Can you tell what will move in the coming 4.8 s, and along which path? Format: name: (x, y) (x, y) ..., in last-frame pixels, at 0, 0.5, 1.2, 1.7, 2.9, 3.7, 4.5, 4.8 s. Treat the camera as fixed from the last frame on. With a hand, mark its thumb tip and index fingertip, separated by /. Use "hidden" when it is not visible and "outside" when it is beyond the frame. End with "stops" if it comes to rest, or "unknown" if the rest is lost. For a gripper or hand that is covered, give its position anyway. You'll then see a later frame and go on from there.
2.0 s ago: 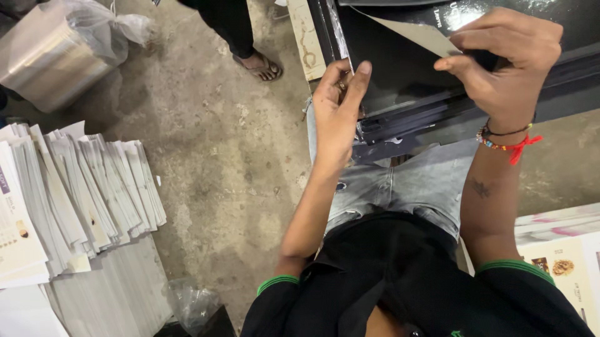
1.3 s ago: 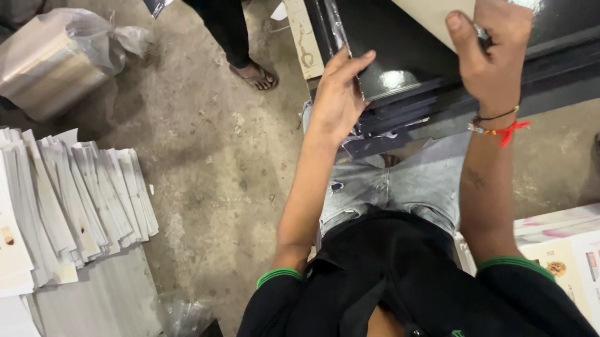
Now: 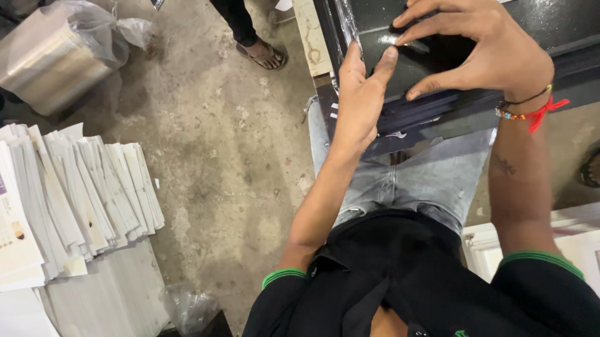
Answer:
glossy black laminated sheet: (441, 51) (423, 52) (438, 8) hidden (395, 33) hidden hidden hidden
glossy black laminated sheet: hidden hidden (420, 58) (420, 58) (420, 58) outside outside outside
left hand: (394, 50)/(387, 30) (390, 37)/(377, 28) (352, 35)/(367, 31) (373, 52)/(380, 45) (374, 66)/(375, 44) (354, 46)/(357, 41) (368, 47)/(369, 51) (370, 41)/(375, 39)
right hand: (412, 97)/(404, 41) (408, 87)/(410, 32) (452, 33)/(451, 15) unknown

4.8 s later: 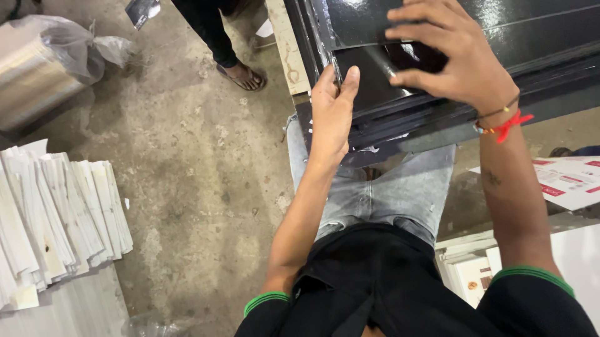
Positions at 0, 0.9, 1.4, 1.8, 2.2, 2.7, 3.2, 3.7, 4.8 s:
glossy black laminated sheet: (450, 14) (436, 1) hidden hidden hidden hidden hidden hidden hidden
glossy black laminated sheet: (403, 66) (441, 35) (437, 20) (427, 38) (426, 20) (411, 29) (411, 29) (411, 29) hidden
glossy black laminated sheet: hidden (402, 83) (402, 83) (402, 83) (402, 83) (402, 83) (406, 71) (424, 43) hidden
left hand: (357, 66)/(361, 64) (355, 69)/(355, 82) (354, 75)/(359, 78) (360, 74)/(359, 74) (358, 72)/(361, 74) (360, 75)/(361, 81) (364, 65)/(362, 81) (359, 74)/(355, 88) (361, 69)/(359, 81)
right hand: (396, 81)/(396, 38) (421, 64)/(433, 60) (420, 61)/(434, 53) (462, 31)/(430, 17) (407, 51)/(378, 26) (410, 80)/(406, 37) (416, 93)/(417, 58) (425, 65)/(445, 61) unknown

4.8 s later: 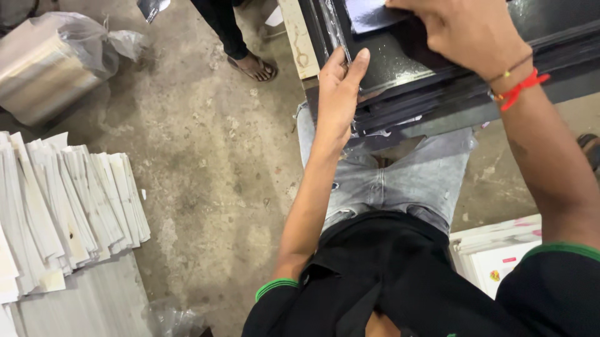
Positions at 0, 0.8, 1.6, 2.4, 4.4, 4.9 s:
glossy black laminated sheet: (408, 58) (410, 48) (428, 16) (417, 15) hidden hidden
glossy black laminated sheet: hidden hidden (396, 61) (396, 61) (429, 19) (453, 11)
left hand: (365, 51)/(364, 64) (359, 52)/(366, 59) (356, 61)/(360, 68) (364, 61)/(371, 58) (358, 60)/(363, 69) (360, 58)/(352, 78)

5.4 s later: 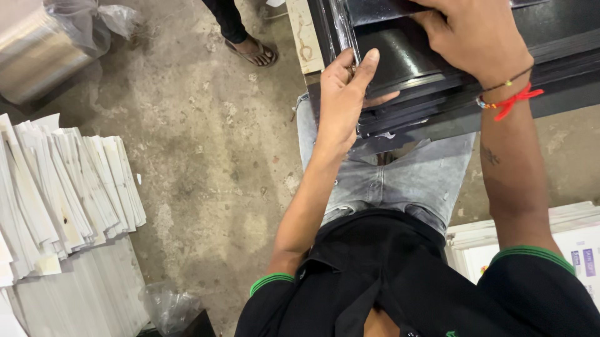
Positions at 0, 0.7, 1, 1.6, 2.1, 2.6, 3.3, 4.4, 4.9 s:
glossy black laminated sheet: (412, 51) (433, 17) (437, 17) (480, 16) (447, 15) (403, 14) hidden hidden hidden
glossy black laminated sheet: hidden (403, 62) (408, 57) (416, 45) (425, 43) (410, 52) (410, 44) (475, 32) hidden
left hand: (373, 51)/(379, 63) (362, 40)/(372, 65) (354, 43)/(371, 34) (368, 54)/(372, 38) (370, 48)/(379, 36) (378, 39)/(388, 36) (367, 30)/(379, 50) (388, 24)/(388, 48) (388, 30)/(391, 41)
right hand: (423, 15)/(414, 0) (434, 51)/(436, 33) (451, 38)/(456, 30) outside/(530, 6) (514, 29)/(505, 28) (423, 43)/(436, 15) (427, 56)/(444, 31) (496, 9)/(499, 26) (454, 22)/(457, 28)

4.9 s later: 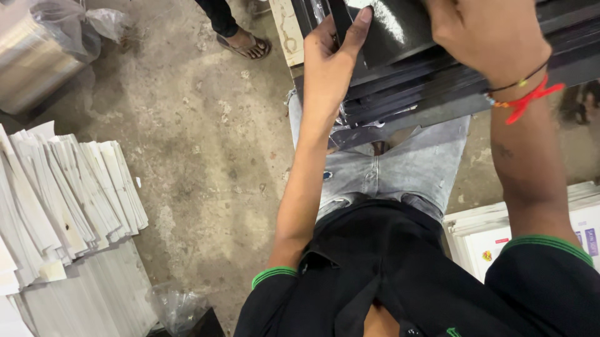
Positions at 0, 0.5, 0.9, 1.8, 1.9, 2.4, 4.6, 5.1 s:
glossy black laminated sheet: (408, 30) (406, 33) (409, 17) hidden hidden hidden hidden hidden
glossy black laminated sheet: hidden hidden (378, 54) (402, 31) (405, 30) (395, 26) outside (394, 12)
glossy black laminated sheet: hidden hidden hidden hidden hidden hidden (413, 28) (386, 51)
left hand: (366, 14)/(371, 25) (361, 19)/(369, 32) (342, 10)/(359, 36) (350, 12)/(341, 48) (350, 10)/(334, 48) (344, 9)/(337, 45) (341, 8)/(342, 41) (344, 18)/(355, 18)
right hand: (434, 0)/(439, 7) (405, 70)/(410, 5) (406, 51)/(412, 9) outside/(493, 11) outside/(498, 11) (432, 6)/(440, 12) outside (419, 21)/outside

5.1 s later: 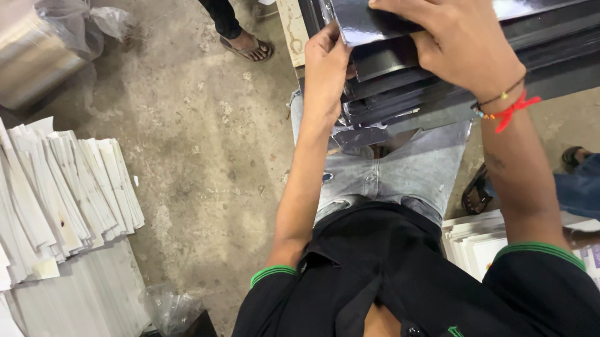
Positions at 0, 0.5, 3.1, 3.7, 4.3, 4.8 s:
glossy black laminated sheet: hidden hidden (397, 37) (408, 32) (434, 20) hidden
left hand: (354, 21)/(364, 22) (356, 23)/(365, 25) (361, 21)/(362, 41) (343, 9)/(362, 35) (360, 23)/(365, 36) (361, 24)/(371, 22)
right hand: (427, 26)/(393, 4) (392, 51)/(398, 2) unknown

